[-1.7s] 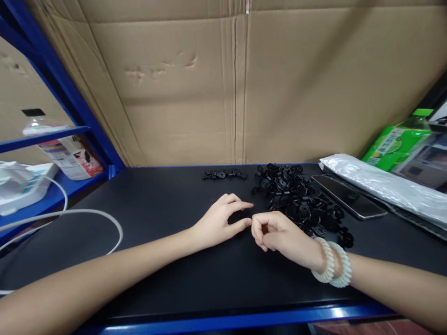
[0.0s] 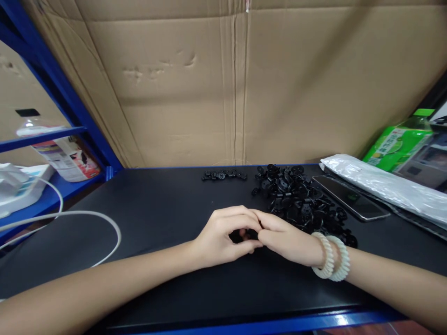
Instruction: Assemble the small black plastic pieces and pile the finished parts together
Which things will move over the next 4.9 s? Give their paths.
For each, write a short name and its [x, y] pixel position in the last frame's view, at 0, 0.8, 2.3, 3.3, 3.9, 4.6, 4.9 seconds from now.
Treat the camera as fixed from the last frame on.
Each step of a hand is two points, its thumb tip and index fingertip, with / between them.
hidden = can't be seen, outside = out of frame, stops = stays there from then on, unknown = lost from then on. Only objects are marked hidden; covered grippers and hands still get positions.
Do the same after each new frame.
small black plastic piece: [253, 234] [256, 219] hidden hidden hidden hidden hidden
left hand: [262, 243]/[265, 235] [245, 214]/[250, 211] [223, 195]/[224, 188] [258, 240]/[262, 224] [259, 243]/[266, 230] stops
right hand: [256, 239]/[244, 232] [258, 230]/[238, 206] [257, 254]/[249, 263] [257, 232]/[251, 220] [264, 246]/[244, 221] [265, 248]/[239, 223] [265, 248]/[240, 225]

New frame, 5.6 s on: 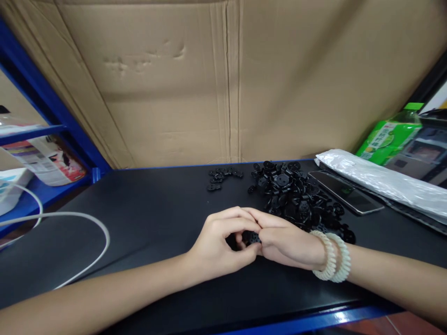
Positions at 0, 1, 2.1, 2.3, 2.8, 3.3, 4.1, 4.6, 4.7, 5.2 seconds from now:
small black plastic piece: [251, 238] [249, 227] hidden hidden hidden hidden hidden hidden hidden hidden
small black plastic piece: [214, 187] [214, 187] [214, 187] [214, 187] [230, 200] [253, 230] [252, 228] [248, 243] [249, 241] [259, 231]
left hand: [255, 243]/[267, 236] [242, 219]/[245, 225] [221, 200]/[230, 194] [216, 196]/[220, 184] [228, 205]/[234, 201] [256, 236]/[264, 224] [259, 238]/[267, 228] [255, 251]/[267, 246] [255, 250]/[268, 246] [245, 223]/[258, 218]
right hand: [259, 249]/[235, 224] [250, 238]/[231, 202] [292, 171]/[284, 154] [291, 177]/[278, 166] [263, 209]/[259, 222] [248, 218]/[246, 229] [260, 240]/[242, 217] [256, 251]/[231, 235] [255, 248]/[230, 232] [262, 243]/[230, 211]

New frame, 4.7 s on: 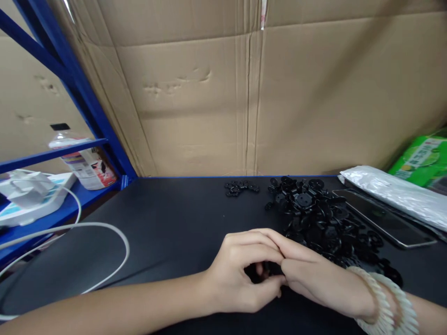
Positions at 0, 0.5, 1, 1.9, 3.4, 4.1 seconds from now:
small black plastic piece: [275, 269] [286, 259] hidden hidden hidden hidden
small black plastic piece: hidden hidden hidden [237, 200] [278, 256] [275, 261]
left hand: [280, 279]/[294, 276] [267, 245]/[283, 242] [254, 229]/[265, 214] [238, 213]/[239, 208] [285, 268]/[294, 253] [276, 265]/[284, 256]
right hand: [279, 276]/[251, 254] [287, 272]/[252, 231] [325, 200]/[302, 177] [296, 276]/[263, 264] [282, 273]/[251, 235] [281, 279]/[263, 255]

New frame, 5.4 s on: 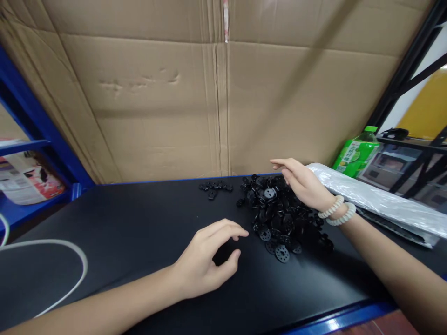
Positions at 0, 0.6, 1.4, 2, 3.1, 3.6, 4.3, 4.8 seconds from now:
small black plastic piece: [212, 195] [219, 220] [239, 244] [241, 248] [242, 255] [242, 236] hidden hidden
left hand: [235, 248]/[249, 237] [224, 224]/[227, 216] [247, 254]/[250, 240] [245, 254]/[250, 245] [250, 264]/[256, 257] [231, 234]/[240, 225] [224, 223]/[227, 209] [231, 214]/[234, 196]
right hand: [283, 170]/[271, 164] [255, 264]/[233, 280] [242, 257]/[228, 238] [247, 258]/[228, 239] [249, 265]/[232, 253] [249, 249]/[227, 226] [280, 187]/[268, 167] [266, 224]/[243, 213]

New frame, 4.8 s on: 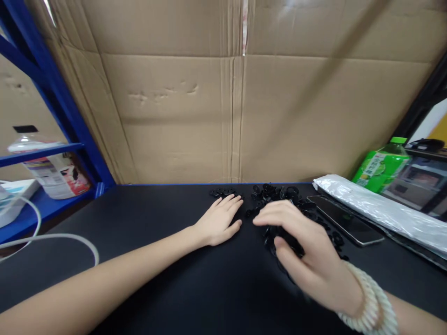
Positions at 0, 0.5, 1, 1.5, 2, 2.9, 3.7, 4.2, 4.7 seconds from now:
small black plastic piece: hidden [228, 237] [233, 255] [240, 246] [249, 271] [253, 281] [253, 246] hidden hidden
left hand: [241, 224]/[245, 204] [228, 237]/[237, 230] [236, 269]/[247, 251] [241, 255]/[250, 245] [258, 294]/[262, 265] [264, 292]/[268, 292] [239, 249]/[243, 250] [236, 247]/[246, 246] [237, 250]/[247, 255]
right hand: [280, 240]/[257, 226] [277, 265]/[259, 270] [264, 287]/[245, 287] [254, 275]/[252, 255] [256, 288]/[233, 263] [262, 295]/[238, 271] [271, 279]/[244, 242] [292, 189]/[280, 178] [354, 200]/[350, 190]

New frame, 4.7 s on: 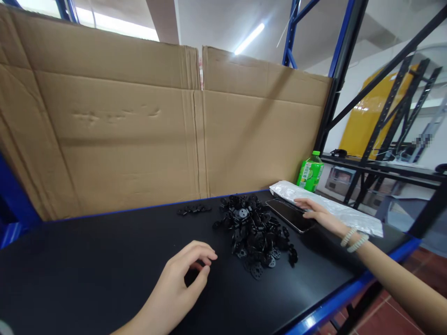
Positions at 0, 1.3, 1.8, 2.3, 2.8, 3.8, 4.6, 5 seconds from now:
small black plastic piece: hidden hidden hidden hidden [203, 237] [217, 262] [225, 280] [220, 229]
left hand: [206, 264]/[216, 266] [206, 264]/[217, 269] [203, 263]/[216, 264] [189, 210]/[186, 203] [203, 245]/[210, 230] [217, 267]/[224, 255] [219, 279]/[232, 273] [207, 252]/[205, 239]

